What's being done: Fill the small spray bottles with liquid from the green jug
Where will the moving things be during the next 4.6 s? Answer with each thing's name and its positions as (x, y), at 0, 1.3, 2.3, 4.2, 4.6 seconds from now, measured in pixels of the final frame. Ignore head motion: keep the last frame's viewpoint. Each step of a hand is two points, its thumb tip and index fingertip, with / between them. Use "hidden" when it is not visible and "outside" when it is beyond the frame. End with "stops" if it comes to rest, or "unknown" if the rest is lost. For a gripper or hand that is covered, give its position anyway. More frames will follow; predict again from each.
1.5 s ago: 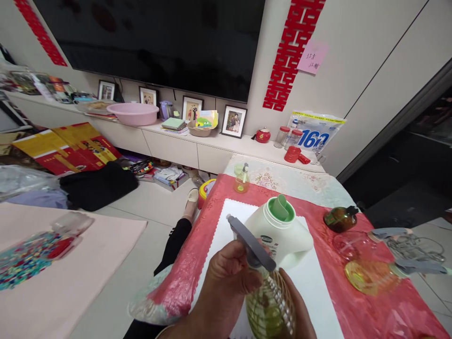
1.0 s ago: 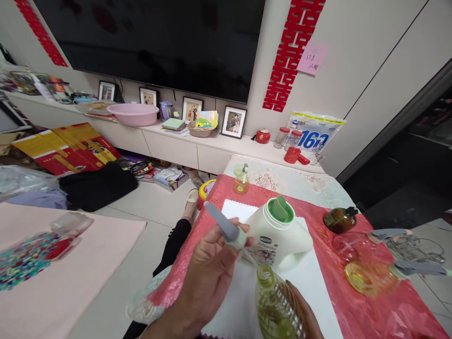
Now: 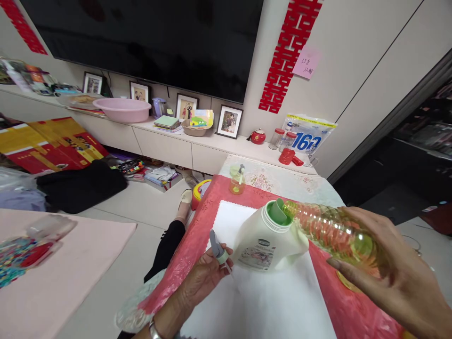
yellow ribbed spray bottle: (336, 234) (339, 220) (334, 210) (341, 294) (284, 309)
gray trigger spray head: (218, 249) (218, 249) (219, 249) (207, 238) (201, 233)
left hand: (219, 261)/(224, 246) (221, 262)/(226, 248) (221, 261)/(226, 248) (210, 245)/(210, 239) (206, 240)/(205, 231)
right hand: (335, 253)/(340, 213) (344, 239)/(328, 193) (345, 223)/(319, 191) (342, 325)/(344, 268) (287, 331)/(294, 290)

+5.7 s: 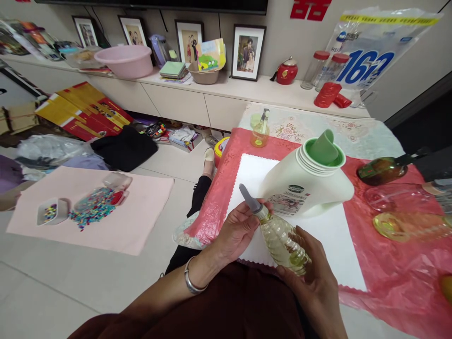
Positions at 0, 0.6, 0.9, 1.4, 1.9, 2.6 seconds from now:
yellow ribbed spray bottle: (284, 243) (275, 243) (273, 246) (272, 246) (273, 251) (270, 256)
gray trigger spray head: (252, 202) (250, 200) (249, 199) (250, 198) (256, 201) (254, 214)
left hand: (262, 220)/(264, 201) (258, 217)/(262, 202) (259, 219)/(261, 202) (260, 223)/(259, 204) (256, 229)/(261, 215) (263, 240)/(264, 213)
right hand: (280, 261)/(298, 228) (281, 262)/(287, 230) (282, 265)/(282, 230) (280, 266)/(281, 230) (289, 274)/(276, 232) (291, 280)/(272, 236)

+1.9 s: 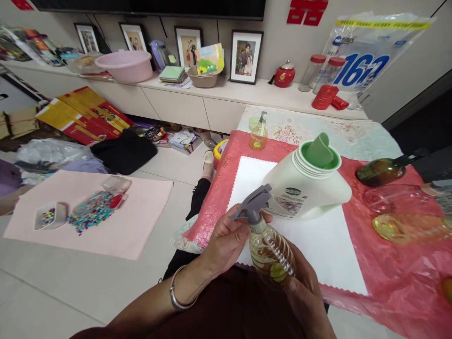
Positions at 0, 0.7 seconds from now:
gray trigger spray head: (253, 204) (252, 217)
left hand: (253, 233)/(258, 218) (260, 244)/(261, 216)

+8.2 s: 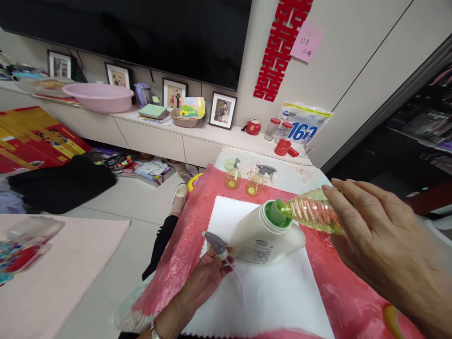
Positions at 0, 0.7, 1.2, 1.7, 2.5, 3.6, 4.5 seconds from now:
yellow ribbed spray bottle: (318, 211) (319, 209) (322, 205) (331, 199) (336, 305) (256, 307) (249, 313)
gray trigger spray head: (217, 244) (217, 243) (216, 243) (216, 244) (192, 233) (217, 251) (225, 260)
left hand: (221, 259)/(225, 247) (221, 258)/(224, 247) (221, 259)/(225, 247) (221, 259)/(224, 247) (200, 244)/(201, 239) (227, 275)/(229, 253) (230, 283)/(239, 264)
right hand: (336, 222)/(329, 189) (339, 217)/(328, 190) (344, 212)/(320, 189) (351, 221)/(309, 193) (330, 322)/(328, 268) (252, 323)/(262, 278) (250, 334)/(256, 282)

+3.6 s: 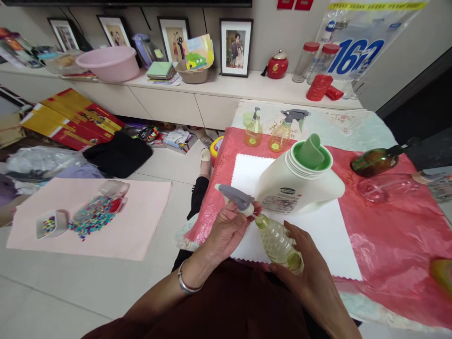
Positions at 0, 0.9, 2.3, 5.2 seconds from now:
yellow ribbed spray bottle: (280, 245) (273, 248) (272, 263) hidden
gray trigger spray head: (237, 198) (246, 205) (252, 222) hidden
left hand: (249, 217)/(251, 201) (251, 223)/(261, 209) (259, 255)/(261, 228) unknown
right hand: (275, 255)/(285, 223) (273, 262)/(279, 226) (289, 288)/(272, 232) unknown

